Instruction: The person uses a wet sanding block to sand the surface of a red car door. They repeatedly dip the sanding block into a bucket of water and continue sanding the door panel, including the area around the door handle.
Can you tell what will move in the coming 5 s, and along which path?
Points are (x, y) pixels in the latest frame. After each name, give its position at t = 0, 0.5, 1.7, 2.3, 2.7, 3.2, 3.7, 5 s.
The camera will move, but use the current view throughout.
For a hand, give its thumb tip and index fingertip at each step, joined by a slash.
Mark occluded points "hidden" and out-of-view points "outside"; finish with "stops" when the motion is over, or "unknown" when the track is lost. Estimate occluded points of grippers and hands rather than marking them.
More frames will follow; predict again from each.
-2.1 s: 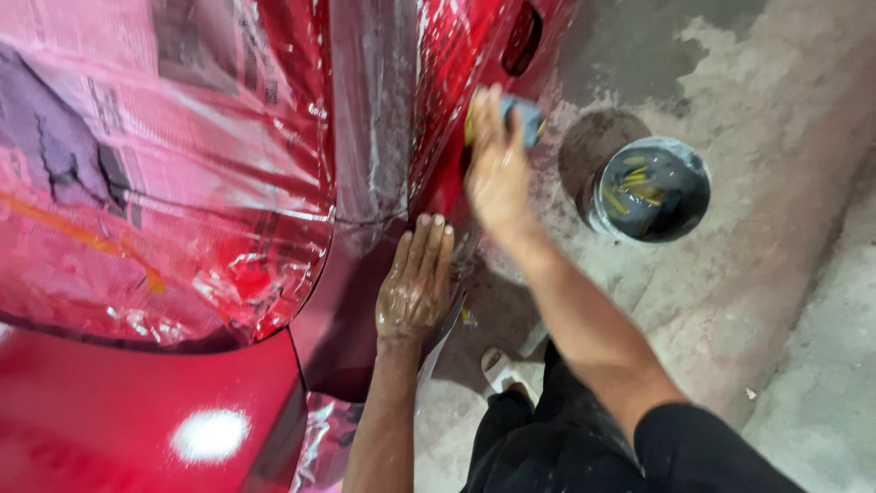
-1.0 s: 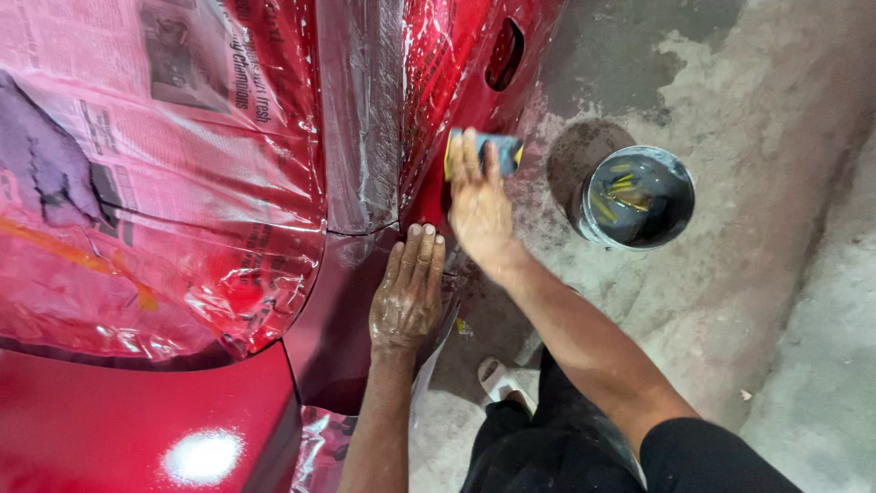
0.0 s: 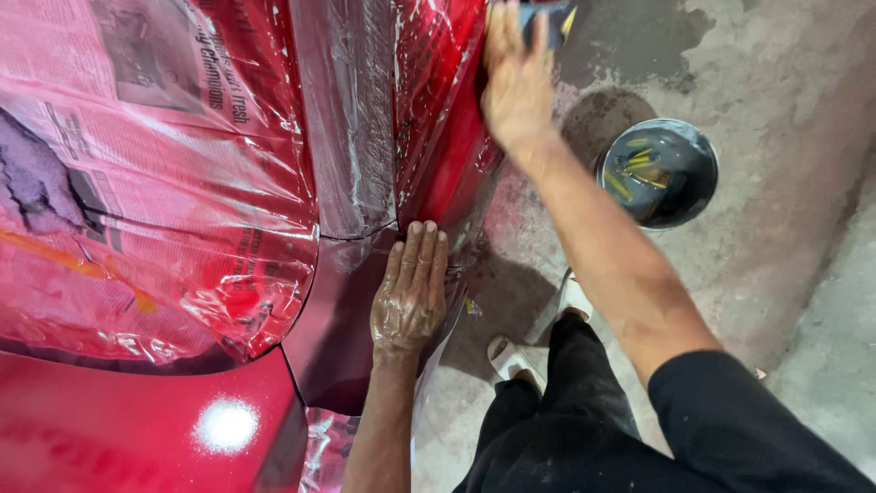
grey and yellow sanding block: (534, 26) (544, 9) (494, 127) (477, 163) (479, 153) (493, 161) (524, 104) (506, 122)
right hand: (486, 70)/(487, 8) (507, 60)/(500, 22) (487, 161)/(471, 100) (468, 159)/(451, 118) (477, 169)/(457, 119) (483, 173)/(479, 126) (504, 147)/(498, 103) (483, 156)/(482, 109)

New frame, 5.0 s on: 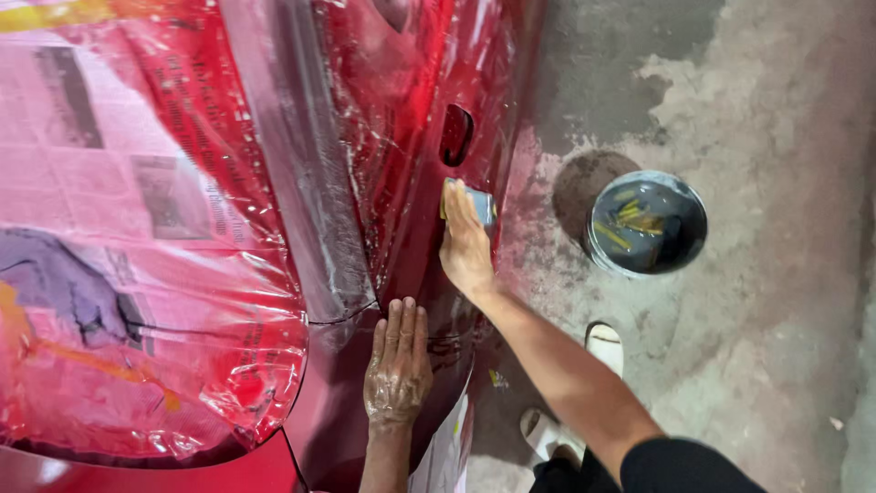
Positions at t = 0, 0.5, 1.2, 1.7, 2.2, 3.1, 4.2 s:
grey and yellow sanding block: (469, 205) (462, 238) (474, 181) (455, 232) (457, 239) (469, 197) (459, 249)
left hand: (415, 343)/(417, 306) (417, 342)/(418, 306) (422, 340)/(421, 304) (423, 340)/(421, 305) (427, 339)/(423, 303) (423, 338)/(422, 301) (434, 336)/(427, 298)
right hand: (457, 236)/(446, 199) (455, 237)/(447, 200) (463, 227)/(447, 189) (460, 243)/(430, 214) (453, 242)/(429, 211) (472, 239)/(443, 204) (456, 239)/(435, 208)

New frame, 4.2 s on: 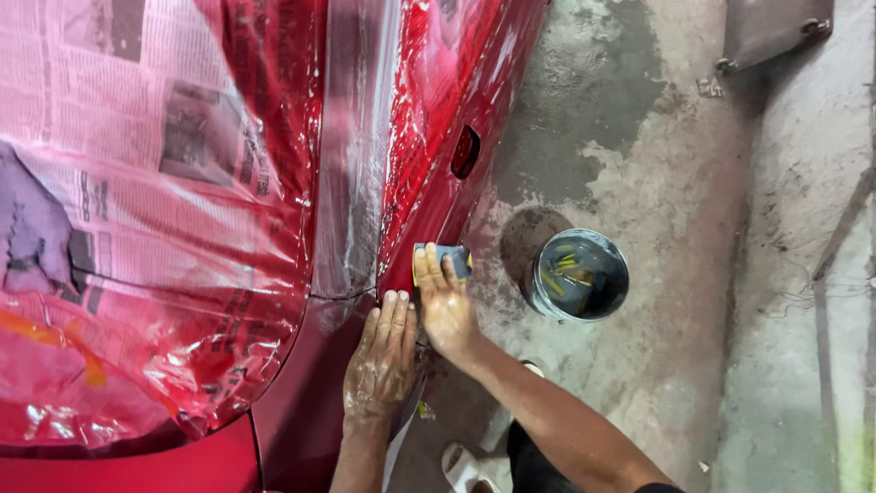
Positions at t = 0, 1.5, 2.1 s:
grey and yellow sanding block: (443, 263) (457, 213) (447, 227)
right hand: (440, 253)/(429, 220) (455, 249)/(440, 206) (443, 245)/(428, 203)

